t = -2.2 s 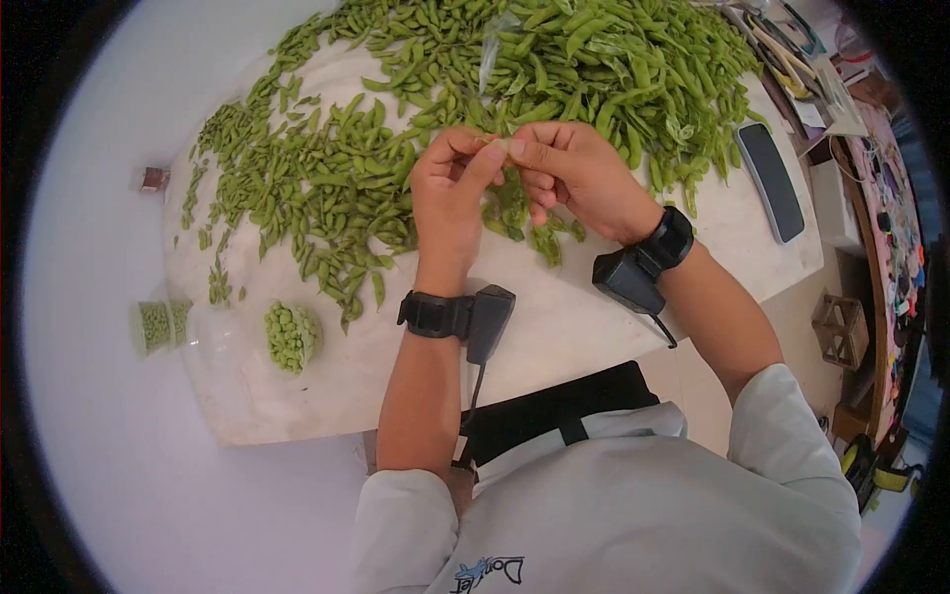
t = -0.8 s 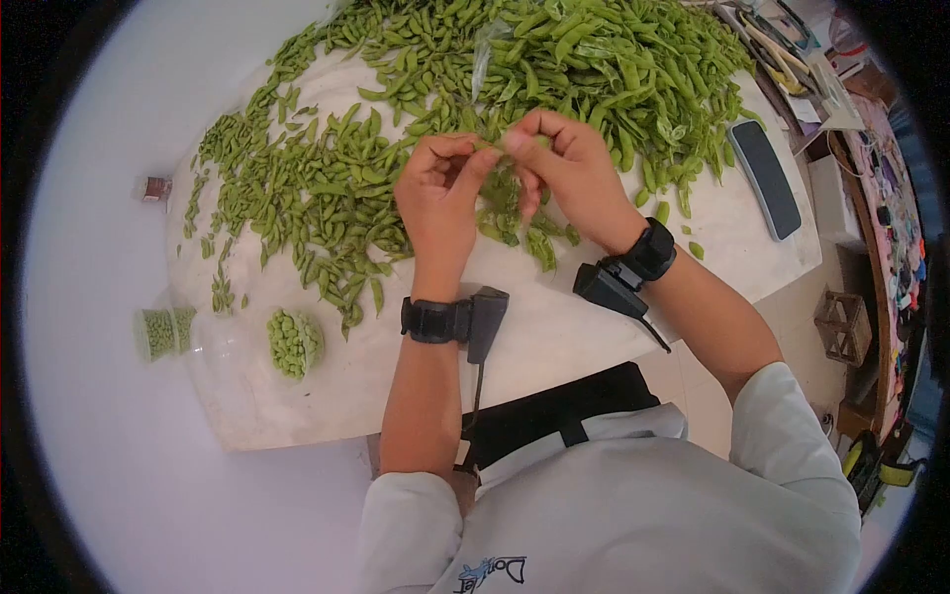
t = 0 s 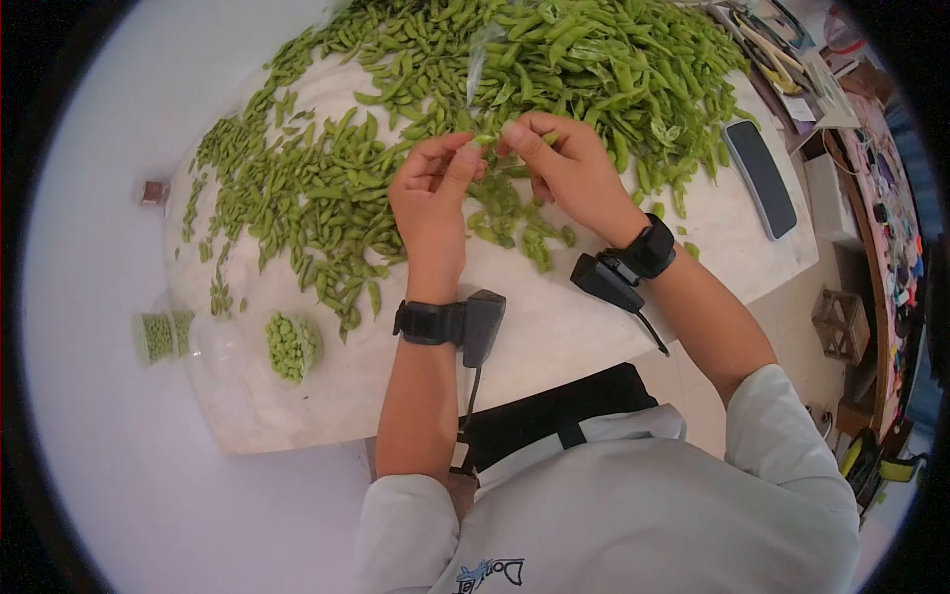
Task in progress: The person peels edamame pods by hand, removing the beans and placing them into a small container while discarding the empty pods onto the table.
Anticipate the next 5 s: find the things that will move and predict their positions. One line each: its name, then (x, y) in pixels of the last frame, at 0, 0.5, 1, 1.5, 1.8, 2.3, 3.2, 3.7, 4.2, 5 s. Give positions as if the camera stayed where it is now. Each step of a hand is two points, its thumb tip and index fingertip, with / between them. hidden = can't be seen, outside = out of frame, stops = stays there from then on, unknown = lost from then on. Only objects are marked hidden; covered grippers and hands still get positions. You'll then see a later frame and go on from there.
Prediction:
green edamame pod: (508, 138) (519, 143) (512, 142) (509, 153) (508, 159) (506, 159) (518, 147) (523, 148) (511, 151) (603, 83)
left hand: (467, 149)/(464, 138) (489, 154)/(484, 139) (494, 160)/(485, 138) (490, 166)/(488, 151) (488, 169)/(485, 163) (490, 170)/(489, 156) (500, 160)/(496, 145) (494, 167)/(496, 154) (485, 156)/(483, 152) (434, 225)/(422, 218)
right hand: (506, 137)/(508, 158) (504, 139)/(504, 151) (500, 141)/(502, 154) (498, 153)/(499, 165) (497, 158)/(496, 175) (497, 158)/(498, 181) (506, 140)/(518, 159) (510, 140)/(519, 172) (499, 158)/(511, 171) (591, 73)/(565, 93)

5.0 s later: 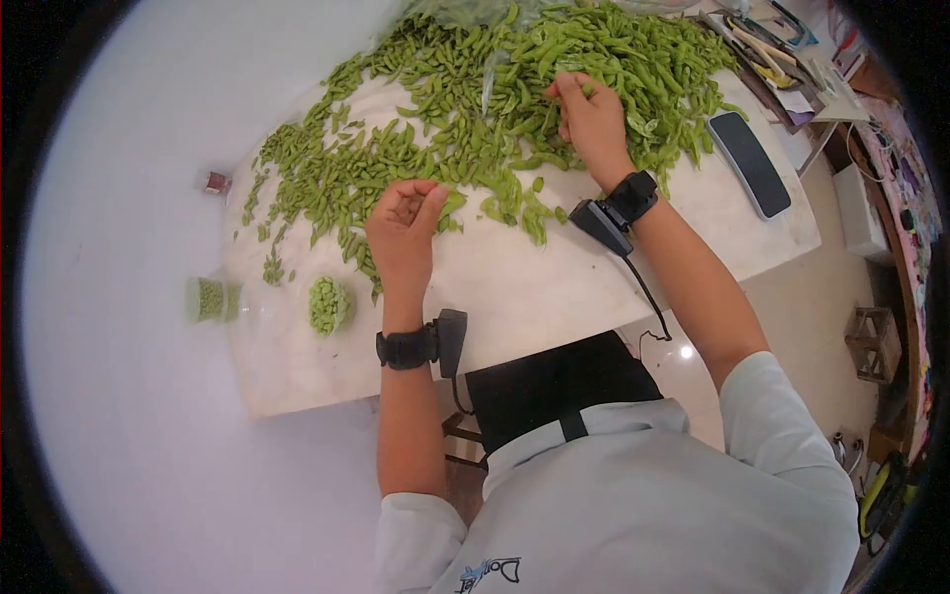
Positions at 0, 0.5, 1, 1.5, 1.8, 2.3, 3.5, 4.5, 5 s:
green edamame pod: (573, 85) (601, 73) (591, 74) hidden hidden hidden hidden hidden hidden
green edamame pod: hidden hidden hidden hidden hidden (504, 146) (482, 153) (495, 155) (490, 161)
left hand: (441, 191)/(434, 188) (563, 150)/(567, 138) (575, 174)/(574, 152) (333, 278)/(323, 273) (307, 282)/(302, 273) (498, 150)/(495, 136) (481, 157)/(482, 164) (490, 164)/(487, 151) (399, 165)/(404, 163)
right hand: (560, 77)/(546, 97) (590, 63)/(577, 86) (583, 65)/(572, 85) (520, 120)/(510, 114) (497, 140)/(485, 140) (495, 160)/(514, 160) (488, 162)/(498, 178) (492, 146)/(528, 184) (490, 154)/(527, 179)

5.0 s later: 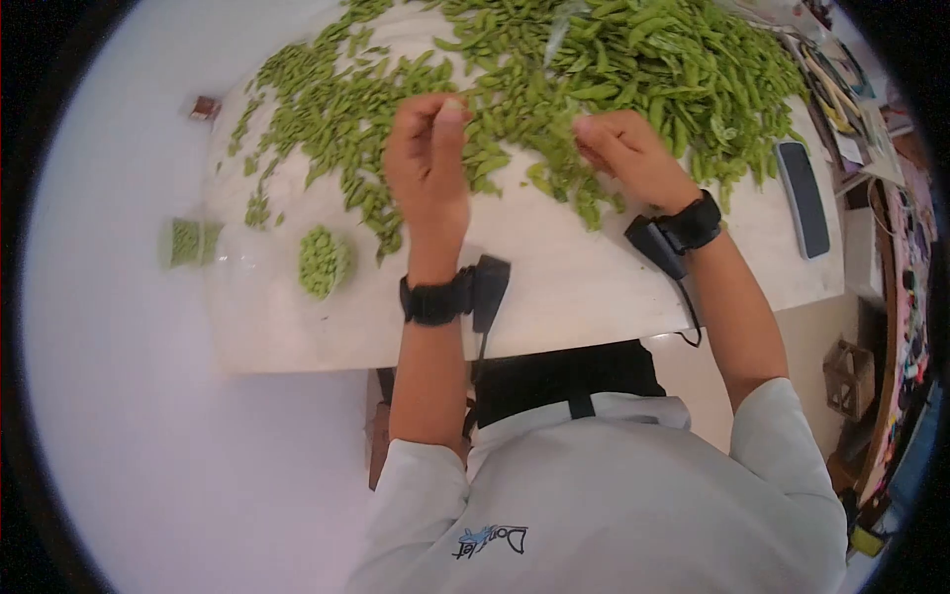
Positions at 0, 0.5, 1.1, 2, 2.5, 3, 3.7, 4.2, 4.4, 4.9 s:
green edamame pod: (567, 128) (564, 128) (580, 90) (556, 102) (570, 112) (579, 112) (568, 117) hidden hidden hidden
left hand: (454, 108)/(459, 107) (303, 280)/(295, 272) (581, 103)/(582, 94) (570, 107)/(573, 94) (589, 125)/(582, 98) (577, 110)/(580, 106) (542, 86)/(550, 90) (317, 232)/(305, 218) (305, 282)/(300, 264) (389, 113)/(388, 97)
right hand: (574, 122)/(603, 159) (568, 123)/(604, 156) (588, 105)/(599, 145) (582, 103)/(584, 146) (599, 101)/(612, 146) (591, 107)/(607, 150) (581, 111)/(595, 149) (659, 57)/(620, 57) (630, 71)/(600, 69) (609, 84)/(589, 77)

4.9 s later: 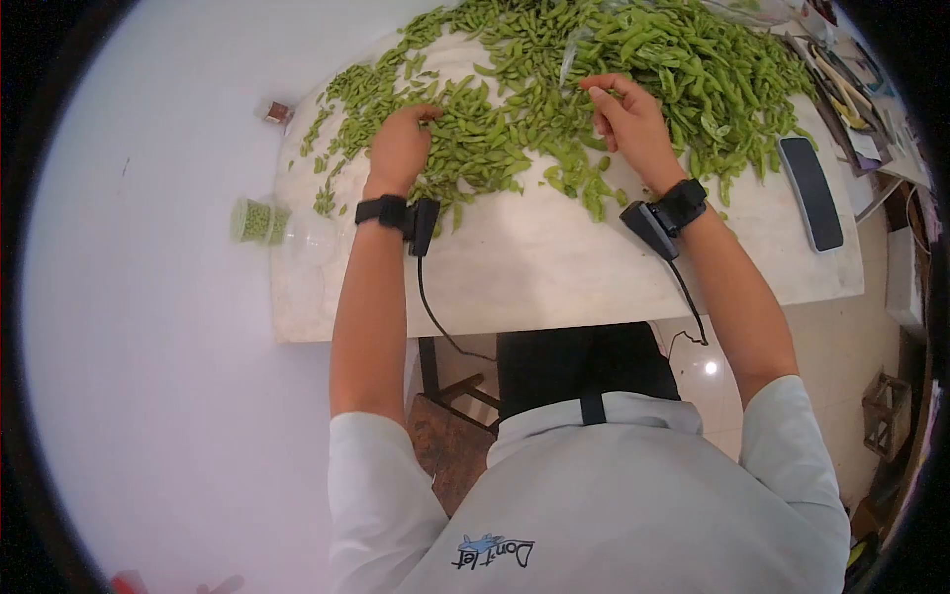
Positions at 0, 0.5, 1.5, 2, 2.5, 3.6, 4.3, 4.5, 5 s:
green edamame pod: hidden (452, 97) (553, 120) (552, 141) (562, 113) (559, 127) (565, 129) (563, 125) (569, 119)
left hand: (433, 124)/(433, 113) (450, 101)/(451, 92) (547, 114)/(545, 119) (540, 111)/(542, 121) (531, 105)/(536, 105) (549, 116)/(551, 125) (545, 120)/(550, 120) (552, 114)/(557, 109) (562, 125)/(559, 113)
right hand: (594, 93)/(582, 90) (575, 106)/(564, 107) (561, 123)/(564, 141) (562, 147)/(568, 147) (562, 125)/(562, 110) (566, 121)/(575, 144) (570, 118)/(572, 153) (569, 118)/(576, 149) (576, 119)/(590, 134)

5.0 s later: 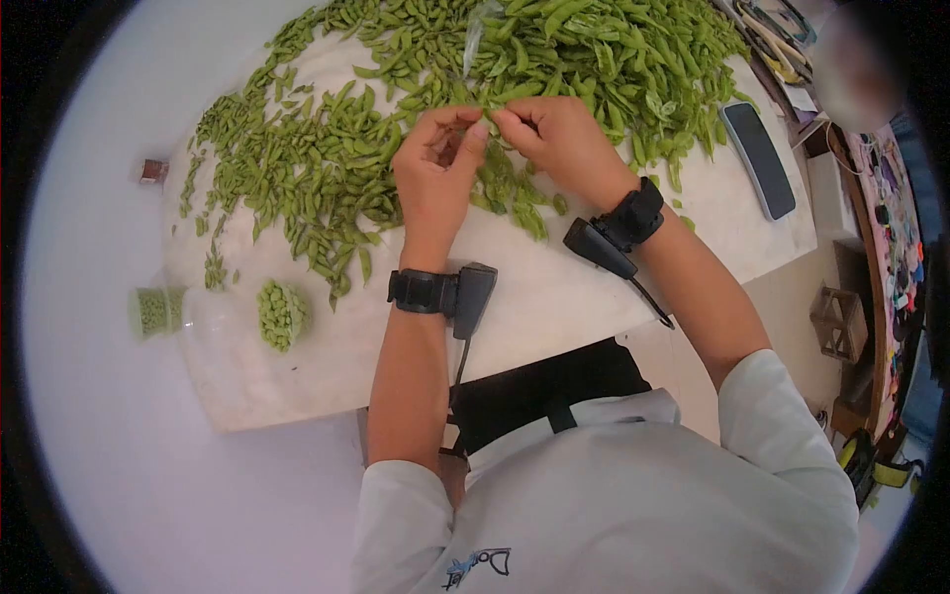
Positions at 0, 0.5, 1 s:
green edamame pod: (490, 120) (486, 135) (482, 146)
left hand: (482, 129)/(475, 114) (486, 143)/(479, 129) (456, 136)/(463, 135)
right hand: (500, 120)/(516, 134) (490, 128)/(496, 136) (482, 135)/(514, 150)

